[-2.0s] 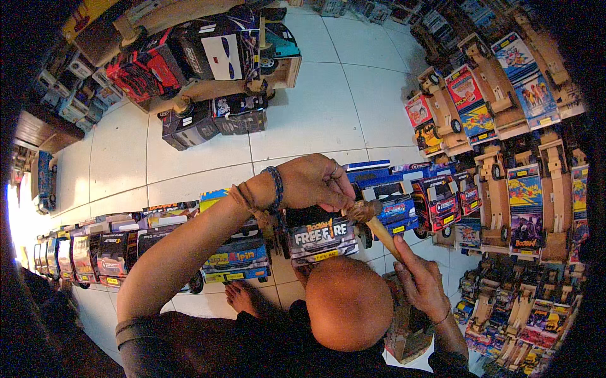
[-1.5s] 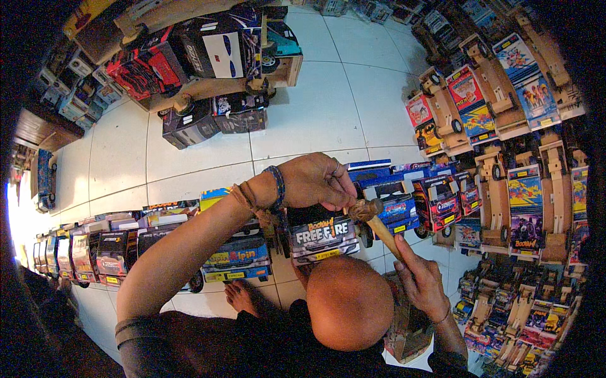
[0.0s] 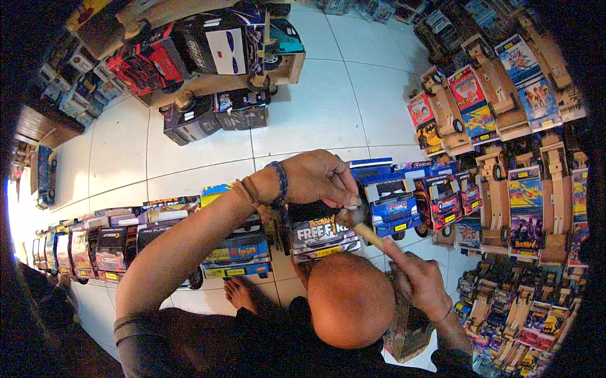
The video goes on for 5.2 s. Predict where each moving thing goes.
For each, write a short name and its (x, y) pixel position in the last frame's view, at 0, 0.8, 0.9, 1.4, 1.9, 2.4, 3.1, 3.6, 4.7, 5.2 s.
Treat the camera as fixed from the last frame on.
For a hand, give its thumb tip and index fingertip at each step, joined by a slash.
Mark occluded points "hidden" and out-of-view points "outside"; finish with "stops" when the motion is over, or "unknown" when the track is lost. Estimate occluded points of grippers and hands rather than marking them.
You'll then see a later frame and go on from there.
wooden-handled hammer: (375, 240) (403, 234) (378, 238) (406, 230) (377, 229) (374, 221) (436, 278) (445, 328) (401, 345) (422, 348)
left hand: (356, 204)/(351, 198) (357, 204)/(350, 199) (356, 205)/(349, 199) (355, 204)/(350, 199) (352, 207)/(347, 202) (353, 206)/(350, 195) (435, 194)/(411, 174) (430, 303)/(426, 283) (360, 319)/(358, 316) (423, 356)/(420, 353)
right hand: (398, 271)/(395, 239) (408, 266)/(415, 231) (401, 269)/(398, 237) (392, 260)/(410, 226) (355, 254)/(365, 237) (356, 246)/(363, 236) (417, 295)/(417, 295) (434, 334)/(435, 332) (395, 350)/(388, 348) (413, 353)/(412, 350)

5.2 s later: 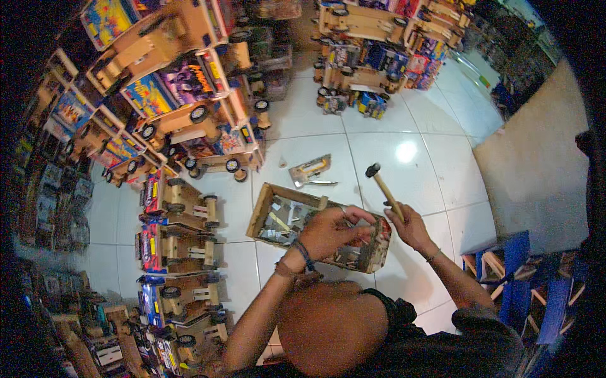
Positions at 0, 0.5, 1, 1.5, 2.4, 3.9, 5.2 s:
wooden-handled hammer: (387, 193) (211, 203) (115, 334) (135, 308) (145, 294) (174, 314) (181, 315)
small white tab: hidden (187, 254) (139, 364) (159, 356) (167, 356) stops
left hand: (367, 230)/(369, 224) (171, 247)/(182, 233) (126, 368)/(126, 351) (158, 359)/(158, 352) (166, 358)/(168, 353) stops
right hand: (386, 211)/(388, 205) (216, 262)/(213, 238) (141, 360)/(142, 352) (156, 332)/(156, 323) (167, 313)/(159, 295) (195, 317)/(168, 309) (206, 313)/(173, 316)

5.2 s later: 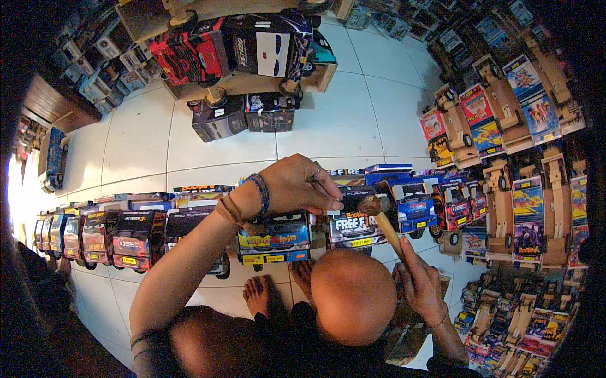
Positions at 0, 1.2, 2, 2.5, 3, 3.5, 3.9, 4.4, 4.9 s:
wooden-handled hammer: (391, 235) (423, 263) (398, 243) (386, 241) (403, 226) (433, 290) (410, 310) (420, 328) (396, 330)
wooden toolbox: (409, 324) (409, 324) (409, 324) (409, 324) (409, 324) (409, 324) (409, 324) (423, 320) (400, 320)
left hand: (335, 205)/(334, 202) (339, 206)/(333, 202) (340, 204)/(333, 200) (339, 205)/(333, 202) (340, 198)/(330, 193) (379, 204)/(375, 188) (416, 293)/(421, 278) (398, 295)/(397, 292) (368, 301)/(373, 302)
right hand: (399, 271)/(403, 237) (408, 275)/(419, 253) (398, 277)/(402, 248) (397, 279)/(402, 247) (383, 255)/(409, 229) (411, 301)/(414, 297) (401, 323)/(415, 317) (411, 339)/(417, 334) (391, 344)/(397, 336)

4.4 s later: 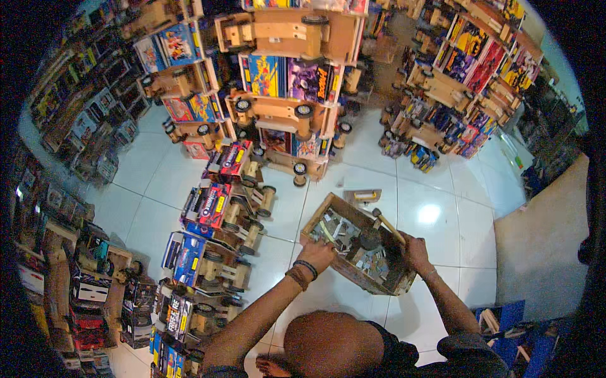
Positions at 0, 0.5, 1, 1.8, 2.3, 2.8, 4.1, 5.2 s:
wooden-handled hammer: (391, 230) (374, 264) (371, 272) (361, 237) (234, 281) (141, 302) (187, 300) (213, 323)
wooden toolbox: (360, 245) (341, 276) (332, 283) stops
small white tab: hidden hidden hidden hidden (173, 313) (152, 340) (167, 338) (175, 334)
left hand: (328, 256)/(327, 253) (310, 295)/(318, 288) (334, 273)/(329, 274) (294, 261)/(296, 245) (171, 319)/(169, 303) (144, 349)/(147, 332) (163, 338)/(165, 331) (169, 332)/(171, 327)
right hand: (398, 245)/(398, 235) (386, 275)/(382, 265) (383, 282)/(378, 271) (368, 247)/(363, 244) (232, 299)/(224, 293) (155, 343)/(165, 340) (195, 329)/(202, 330) (226, 349)/(220, 339)

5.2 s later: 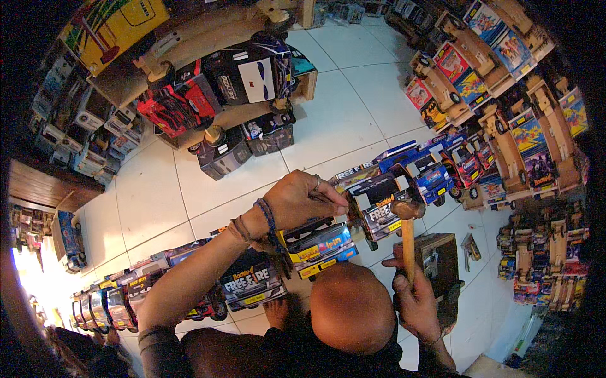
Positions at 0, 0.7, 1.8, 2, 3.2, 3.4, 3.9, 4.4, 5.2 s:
wooden-handled hammer: (408, 246) (401, 240) (383, 243) (381, 243) (372, 244) (395, 248) (374, 249) (363, 223) (471, 305)
left hand: (340, 210)/(340, 205) (342, 213)/(342, 206) (343, 211)/(343, 205) (343, 212)/(342, 205) (344, 211)/(344, 204) (343, 212)/(344, 204) (343, 212)/(343, 204) (332, 222)/(339, 207) (360, 209)/(369, 193)
right hand: (396, 276)/(390, 262) (404, 271)/(410, 248) (400, 276)/(398, 244) (399, 277)/(395, 243) (405, 279)/(395, 248) (404, 277)/(397, 247) (397, 283)/(391, 249) (353, 261)/(369, 240) (459, 316)/(462, 313)

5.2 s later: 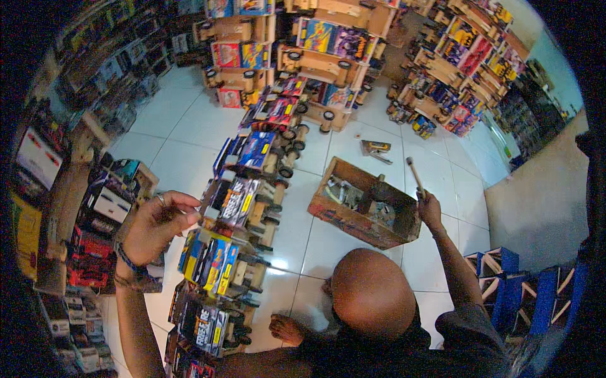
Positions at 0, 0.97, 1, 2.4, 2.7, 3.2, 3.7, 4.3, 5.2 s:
wooden-handled hammer: (417, 180) (409, 212) (408, 213) (423, 207) (429, 199) (421, 156) (323, 145) (236, 196) (247, 192)
small white tab: hidden hidden hidden (405, 209) (410, 207) (383, 181) (253, 211) (196, 245) (202, 275)
left hand: (201, 222)/(202, 207) (378, 240)/(375, 240) (379, 239)/(375, 239) (406, 206)/(404, 203) (408, 209)/(410, 196) (375, 195)/(380, 176) (250, 231)/(259, 199) (187, 252)/(197, 234) (200, 274)/(200, 273)
right hand: (417, 197)/(418, 192) (412, 228)/(412, 218) (410, 229)/(411, 218) (415, 215)/(407, 214) (418, 210)/(410, 208) (392, 183)/(382, 171) (278, 202)/(278, 187) (224, 227)/(210, 216) (251, 225)/(241, 225)

